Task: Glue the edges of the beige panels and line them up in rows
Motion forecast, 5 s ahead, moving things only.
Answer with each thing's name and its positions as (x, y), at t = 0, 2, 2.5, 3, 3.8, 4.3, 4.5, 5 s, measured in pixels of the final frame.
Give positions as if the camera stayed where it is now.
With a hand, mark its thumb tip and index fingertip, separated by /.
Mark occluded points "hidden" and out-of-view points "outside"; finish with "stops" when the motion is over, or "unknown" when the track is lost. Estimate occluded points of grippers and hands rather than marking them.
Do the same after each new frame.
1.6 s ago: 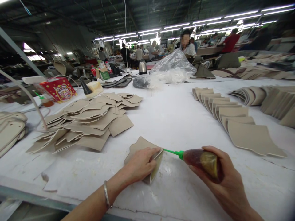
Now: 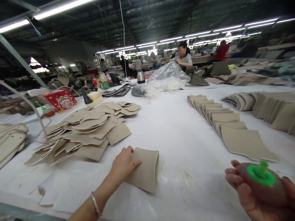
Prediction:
glue bottle with green nozzle: hidden hidden hidden hidden (238, 188) (224, 185) (210, 182) (198, 183)
beige panel: (142, 168) (255, 152) stops
beige panel: (119, 133) (122, 131) (124, 141) (153, 183) (145, 175) (144, 171) (143, 169) (143, 169)
left hand: (137, 160)/(134, 153) (115, 139)/(122, 132) (117, 140)/(127, 143) (158, 190)/(157, 169) (158, 194)/(160, 177) (156, 172)/(163, 173) (158, 170)/(165, 168) (159, 175)/(163, 164)

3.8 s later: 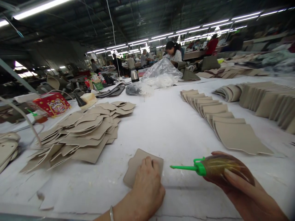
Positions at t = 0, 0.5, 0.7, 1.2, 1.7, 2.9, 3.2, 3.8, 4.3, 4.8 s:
glue bottle with green nozzle: (224, 170) (211, 168) (199, 167) (189, 170) (193, 166) (193, 167) (192, 173) (191, 181) (192, 186) (192, 181)
left hand: (155, 185)/(157, 170) (152, 165)/(159, 166) (154, 164)/(161, 161) (155, 168)/(159, 157) (156, 169)/(162, 164) (154, 168)/(161, 161) stops
right hand: (222, 168)/(216, 154) (203, 168)/(209, 152) (191, 168)/(198, 151) (182, 168)/(186, 154) (184, 164)/(191, 152) (184, 170)/(190, 157) (183, 176)/(188, 161) (184, 182)/(188, 166) (185, 185)/(187, 167) (187, 178)/(189, 162)

